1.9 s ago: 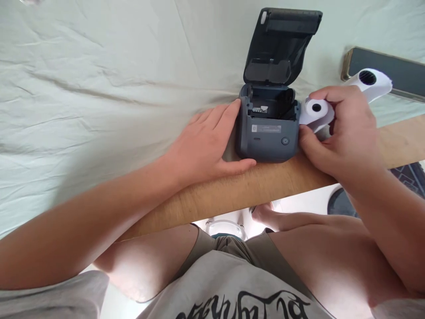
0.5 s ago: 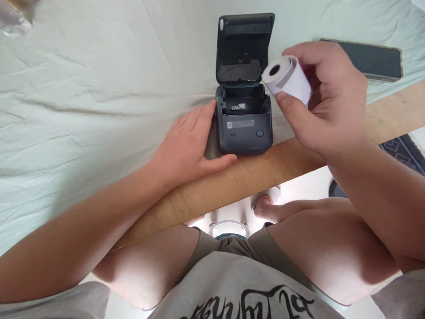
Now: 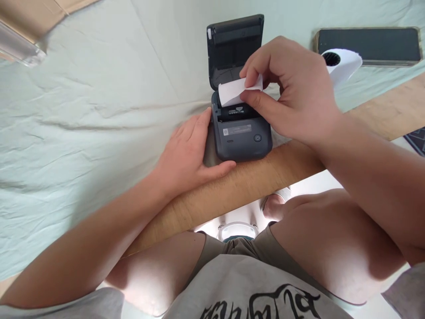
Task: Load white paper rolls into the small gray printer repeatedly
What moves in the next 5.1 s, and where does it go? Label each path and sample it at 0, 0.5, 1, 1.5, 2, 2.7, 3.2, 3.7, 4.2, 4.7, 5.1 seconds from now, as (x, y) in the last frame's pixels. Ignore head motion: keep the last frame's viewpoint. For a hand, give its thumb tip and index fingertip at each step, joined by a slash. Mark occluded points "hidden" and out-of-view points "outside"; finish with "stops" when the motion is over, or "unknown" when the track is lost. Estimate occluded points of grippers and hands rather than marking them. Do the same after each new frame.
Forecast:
small gray printer: (240, 113) (241, 113) (241, 111) (242, 117) (242, 119) (241, 120) (242, 120) (241, 119) (241, 114) (243, 115) (251, 111)
white paper roll with narrow core: (239, 91) (241, 113) (242, 122) (243, 134) (243, 131) (243, 131) (243, 131) (243, 131) (240, 116) (242, 116) (253, 111)
left hand: (234, 163)/(219, 110) (232, 164)/(218, 102) (230, 159)/(237, 139) (230, 159)/(236, 144) (230, 160)/(231, 110) (232, 164)/(219, 105) (235, 164)/(223, 112) (235, 161)/(219, 109) (237, 168)/(218, 110) (237, 166)/(220, 111) (242, 162)/(220, 105)
right hand: (240, 97)/(250, 94) (239, 123)/(249, 122) (255, 105)/(260, 56) (273, 74)/(269, 45) (240, 100)/(241, 89) (243, 102)/(235, 88) (246, 94)/(241, 86) (245, 118)/(245, 78) (246, 96)/(247, 98) (246, 114)/(233, 100) (259, 111)/(247, 86)

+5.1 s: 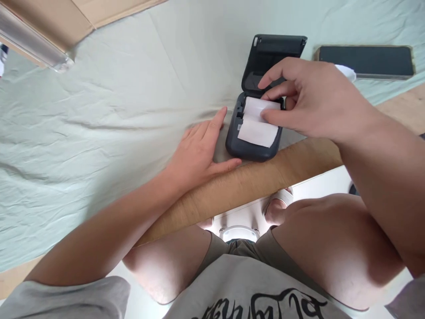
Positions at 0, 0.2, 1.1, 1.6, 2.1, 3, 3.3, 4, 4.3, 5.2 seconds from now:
small gray printer: (258, 115) (258, 115) (259, 117) (244, 126) (247, 132) stops
white paper roll with narrow core: (260, 115) (260, 116) (326, 86) (325, 90) (282, 104) stops
white paper roll with wide black core: (345, 73) (345, 73) (345, 73) (345, 73) (345, 73) (282, 92) (253, 112) (242, 118) (242, 128) (248, 140)
left hand: (248, 160)/(229, 109) (245, 161)/(241, 118) (248, 165)/(247, 117) (246, 174)/(240, 137) (223, 152)/(219, 106) (231, 135)/(229, 109) (231, 135)/(229, 110) (232, 134)/(228, 110) (229, 134)/(229, 111) (239, 156)/(225, 101)
right hand: (264, 115)/(254, 92) (262, 114)/(257, 107) (294, 98)/(322, 83) (282, 106)/(300, 96) (294, 109)/(293, 79) (270, 109)/(255, 87) (252, 113)/(235, 104) (249, 115)/(241, 121) (251, 128)/(249, 138) (250, 102)/(258, 61)

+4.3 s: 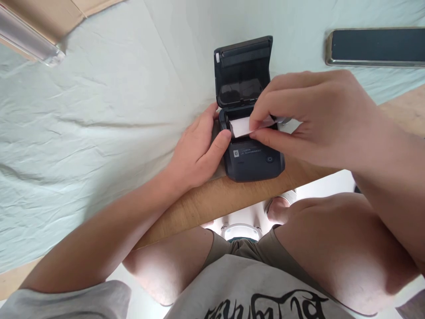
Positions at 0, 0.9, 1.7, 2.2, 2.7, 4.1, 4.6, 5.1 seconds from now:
small gray printer: (250, 131) (250, 131) (252, 140) (251, 138) (252, 139) (250, 129) stops
white paper roll with wide black core: (246, 126) (252, 138) (255, 150) stops
left hand: (231, 132)/(231, 106) (241, 155)/(226, 96) (233, 126)/(240, 104) (233, 129)/(214, 127) (224, 122)/(207, 143) (216, 142)/(234, 126) (253, 181)/(227, 117) (251, 178)/(228, 117)
right hand: (255, 126)/(253, 136) (254, 96)/(263, 48) (251, 120)/(248, 107) (259, 116)/(272, 98) (255, 125)/(284, 151) (256, 111)/(285, 142) (260, 105)/(288, 145) (256, 123)/(281, 146)

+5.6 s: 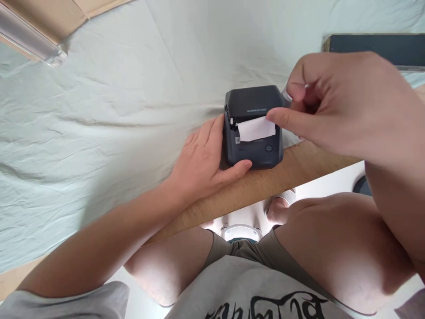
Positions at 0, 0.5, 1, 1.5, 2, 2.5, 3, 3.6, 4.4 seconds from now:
small gray printer: (253, 127) (253, 123) (251, 120) stops
white paper roll with narrow core: (287, 96) (287, 96) (287, 96) (287, 96) (287, 96) (287, 96) (287, 96) (295, 103) (299, 109)
white paper roll with wide black core: (256, 129) (256, 129) (250, 125) (345, 35) (366, 44) (327, 74) (332, 72) (342, 69) (342, 69)
right hand: (263, 118)/(284, 108) (274, 83)/(269, 71) (259, 118)/(248, 114) (332, 41)/(345, 37) (330, 68)/(343, 55) (302, 95)/(321, 65) (291, 109)/(303, 77) (278, 125)/(280, 102) (284, 126)/(274, 104)

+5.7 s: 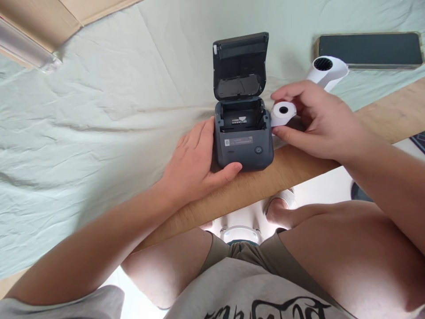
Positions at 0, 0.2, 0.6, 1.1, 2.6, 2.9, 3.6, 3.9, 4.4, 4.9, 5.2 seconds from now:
small gray printer: (243, 120) (243, 120) (243, 119) (243, 120) (244, 121) (244, 121) (245, 131) stops
white paper roll with narrow core: (282, 114) (282, 112) (285, 105) (268, 92) (246, 130) (245, 132) (250, 140) (244, 143) stops
left hand: (242, 164)/(222, 120) (242, 163)/(224, 120) (242, 163)/(223, 121) (240, 164)/(221, 119) (235, 162)/(236, 143) (237, 161)/(239, 149) (239, 163)/(238, 137) (241, 165)/(233, 121) (245, 177)/(221, 116) (251, 173)/(227, 125) (247, 170)/(226, 124)
right hand: (272, 131)/(263, 103) (271, 134)/(258, 105) (275, 126)/(271, 89) (256, 101)/(250, 85) unknown

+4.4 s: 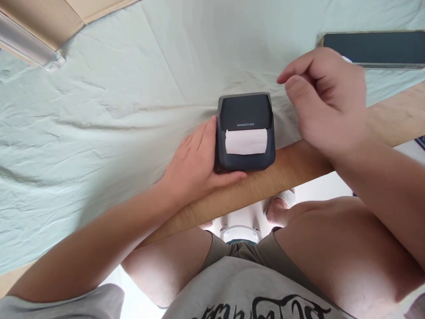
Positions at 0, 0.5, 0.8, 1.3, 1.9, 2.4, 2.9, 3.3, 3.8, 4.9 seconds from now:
small gray printer: (246, 131) (245, 131) (246, 131) (246, 122) stops
white paper roll with narrow core: (246, 142) (246, 142) (246, 142) (246, 142) (243, 127) (267, 97) (372, 36) (300, 90) (288, 100) (288, 100)
white paper roll with wide black core: (347, 59) (347, 59) (347, 59) (347, 59) (347, 59) (347, 59) (347, 59) (347, 59) (347, 59) (285, 71)
left hand: (246, 177)/(222, 115) (252, 172)/(228, 124) (248, 170)/(227, 124) (240, 160)/(221, 120) (237, 158)/(219, 119) (237, 158)/(222, 118) (233, 156)/(220, 119) (236, 157)/(223, 118) stops
right hand: (269, 88)/(271, 96) (258, 92)/(286, 118) (248, 123)/(295, 114) (254, 81)/(288, 85) (249, 121)/(251, 115) (276, 103)/(305, 81) (329, 26)/(356, 45) (277, 113)/(281, 96) (324, 76)/(317, 33) (269, 98)/(260, 80)

